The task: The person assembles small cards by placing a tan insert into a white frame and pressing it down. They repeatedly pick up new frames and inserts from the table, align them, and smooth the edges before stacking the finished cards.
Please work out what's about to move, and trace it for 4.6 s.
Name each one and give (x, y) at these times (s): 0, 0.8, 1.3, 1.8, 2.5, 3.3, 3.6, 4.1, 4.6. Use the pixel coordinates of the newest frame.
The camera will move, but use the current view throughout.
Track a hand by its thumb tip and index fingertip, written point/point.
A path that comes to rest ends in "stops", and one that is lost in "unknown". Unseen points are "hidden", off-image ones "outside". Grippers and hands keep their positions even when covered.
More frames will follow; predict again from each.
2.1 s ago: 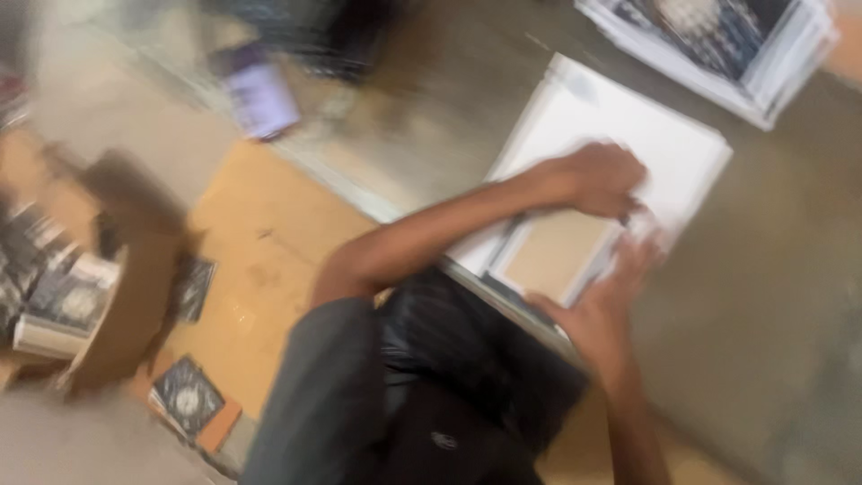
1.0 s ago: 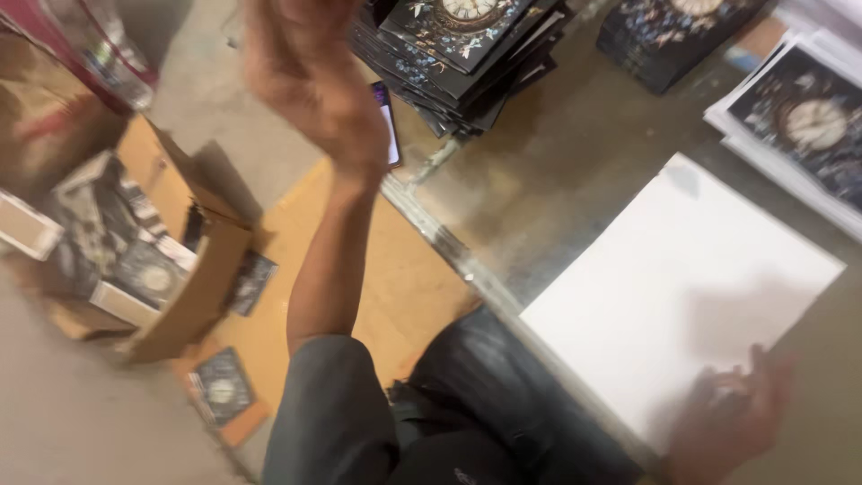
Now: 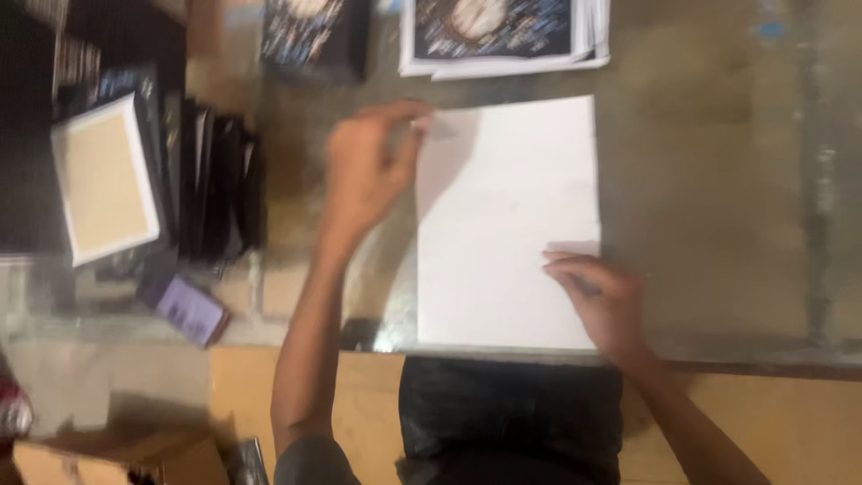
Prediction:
black clock-print card with tan insert: (490, 24) (486, 25) (518, 212) (524, 339) (525, 274) (522, 264) (521, 263) (517, 263) (525, 260)
left hand: (420, 127)/(424, 107) outside (413, 185)/(431, 196) (477, 338)/(530, 280) (477, 266)/(509, 227) (481, 250)/(499, 228) (478, 254)/(502, 228) (547, 297)/(509, 220) (514, 228)/(498, 200)
right hand: (551, 273)/(550, 263) (550, 277)/(549, 266) (602, 273)/(596, 221) (570, 323)/(549, 280) (563, 247)/(559, 226) (524, 258)/(513, 230) (509, 277)/(513, 216) (546, 281)/(597, 208) (505, 305)/(572, 219)

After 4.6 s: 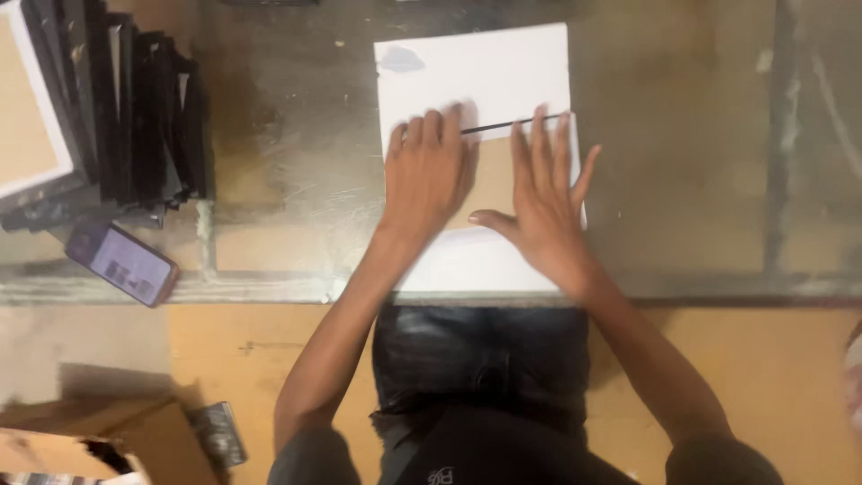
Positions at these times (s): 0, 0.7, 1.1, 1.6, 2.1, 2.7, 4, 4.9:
black clock-print card with tan insert: (488, 179) (470, 243) (470, 234) (474, 210) (477, 200) (475, 205) (489, 226) (485, 223)
left hand: (472, 138)/(453, 110) (349, 209)/(376, 124) (420, 231)/(461, 188) (437, 198)/(451, 164) (437, 199)/(460, 177) (485, 208)/(477, 165) (435, 159)/(469, 165) (447, 156)/(451, 180)
right hand: (470, 227)/(533, 128) (545, 255)/(548, 247) (534, 216)/(518, 186) (528, 179)/(506, 159) (486, 204)/(473, 177) (490, 233)/(535, 154) (556, 144)/(526, 155) (535, 174)/(529, 158)

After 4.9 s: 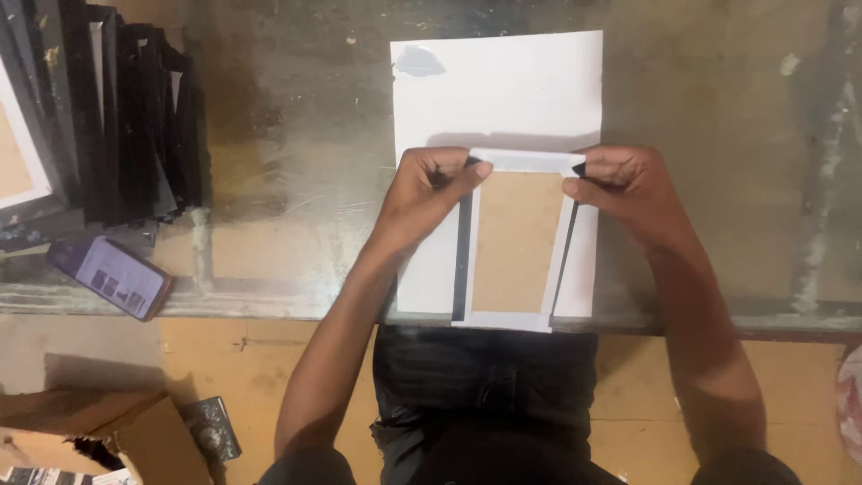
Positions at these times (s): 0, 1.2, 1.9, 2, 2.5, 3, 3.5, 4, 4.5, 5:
black clock-print card with tan insert: (517, 240) (509, 244) (503, 249) (506, 248) (494, 255) (495, 244) (501, 228) (500, 231) (566, 136) (560, 233)
left hand: (486, 169)/(486, 194) (468, 174)/(482, 159) (481, 215)/(502, 195) (492, 215)/(502, 192) (543, 125)/(578, 80) (600, 119)/(637, 83) (565, 37)/(559, 29) (535, 130)/(528, 103) (526, 230)/(527, 207) (518, 213)/(536, 201)
right hand: (571, 190)/(564, 173) (544, 181)/(552, 148) (514, 251)/(518, 174) (515, 246)/(518, 178) (504, 240)/(518, 195) (511, 232)/(636, 145) (495, 263)/(607, 164) (491, 294)/(584, 182) (640, 220)/(682, 149) (662, 205)/(629, 218)

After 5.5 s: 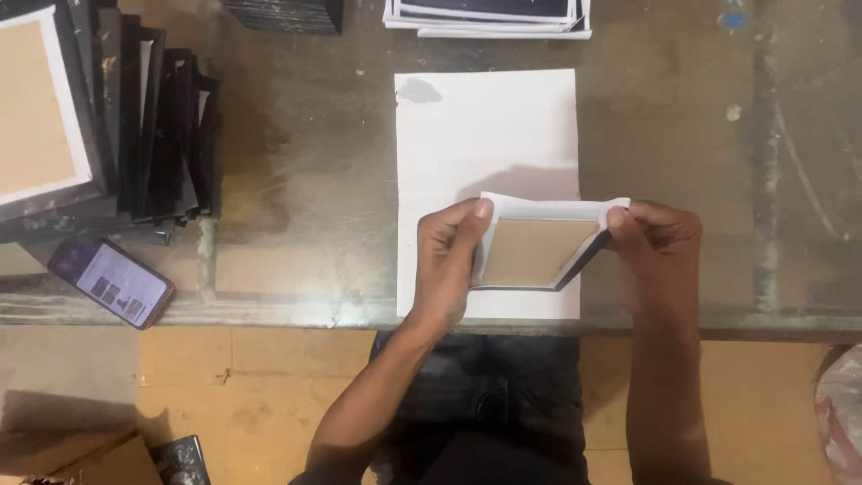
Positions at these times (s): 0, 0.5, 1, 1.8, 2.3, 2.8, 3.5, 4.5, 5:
black clock-print card with tan insert: (539, 247) (529, 254) (508, 229) (490, 242) (487, 237) (473, 235) (473, 167) (33, 98) (33, 98)
black clock-print card with tan insert: (485, 8) (485, 8) (485, 8) (485, 8) (485, 8) (485, 8) (485, 8) (485, 8) outside
left hand: (484, 205)/(514, 224) (489, 204)/(503, 196) (462, 178)/(474, 169) (461, 213)/(484, 194) (493, 123)/(560, 86) (556, 135)/(604, 101) (431, 127)/(446, 106) (460, 22)/(467, 5) (523, 14)/outside
right hand: (613, 213)/(594, 219) (590, 201)/(585, 200) (558, 178)/(554, 165) (503, 236)/(497, 185) (500, 225)/(506, 187) (483, 221)/(566, 139) (525, 236)/(617, 185) (577, 97)/(600, 56) (576, 85)/(616, 32)

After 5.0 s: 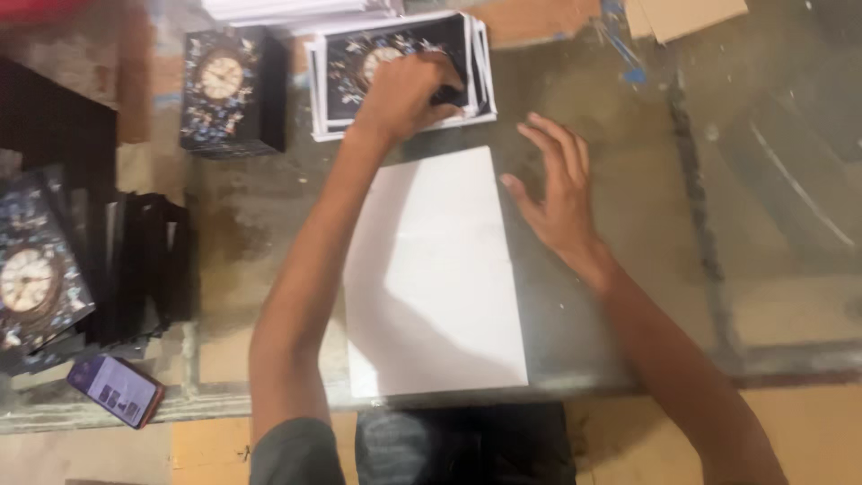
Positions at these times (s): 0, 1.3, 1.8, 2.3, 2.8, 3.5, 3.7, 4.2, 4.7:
black clock-print card with tan insert: (397, 70) (477, 139) (432, 181) (176, 336) (372, 350) (439, 349) (449, 303) (440, 272) (438, 271)
black clock-print sheet with white border: hidden hidden (486, 218) (453, 119) (404, 134) stops
left hand: (454, 116)/(454, 90) (514, 187)/(516, 167) (421, 248)/(425, 242) (98, 410)/(108, 359) (272, 345)/(302, 326) (408, 345)/(450, 303) (408, 294)/(439, 254) (404, 273)/(423, 233) (413, 274)/(428, 248)
right hand: (501, 177)/(525, 128) (529, 229)/(549, 138) (546, 241)/(549, 239) (609, 117)/(570, 89) (461, 347)/(448, 296) (493, 326)/(473, 295) (497, 274)/(484, 249) (491, 236)/(476, 221) (458, 281)/(444, 244)

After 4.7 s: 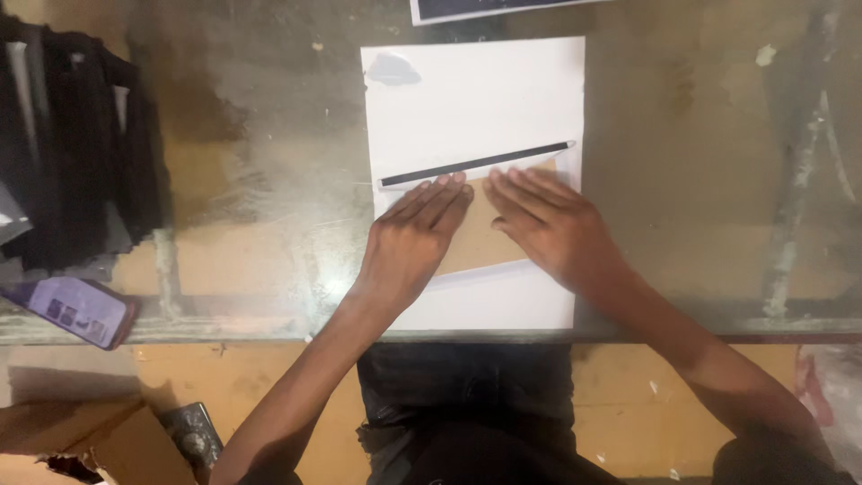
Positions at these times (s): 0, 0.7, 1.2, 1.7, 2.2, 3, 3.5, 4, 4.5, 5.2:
black clock-print card with tan insert: (480, 220) (470, 230) (470, 230) (468, 230) (511, 264) (492, 237) (482, 226) (485, 236) (438, 231) (463, 219)
left hand: (440, 216)/(462, 186) (529, 233)/(510, 161) (448, 237)/(403, 177) (432, 196)/(410, 189) (441, 327)/(458, 297) (446, 223)/(484, 177) (430, 226)/(470, 194) (455, 232)/(461, 220) (418, 267)/(398, 200) (426, 251)/(386, 195)
right hand: (493, 227)/(486, 185) (510, 245)/(551, 151) (488, 255)/(530, 159) (472, 263)/(553, 184) (561, 266)/(549, 260) (529, 213)/(522, 186) (492, 239)/(490, 183) (490, 262)/(556, 175) (496, 261)/(569, 171) (449, 267)/(467, 201)

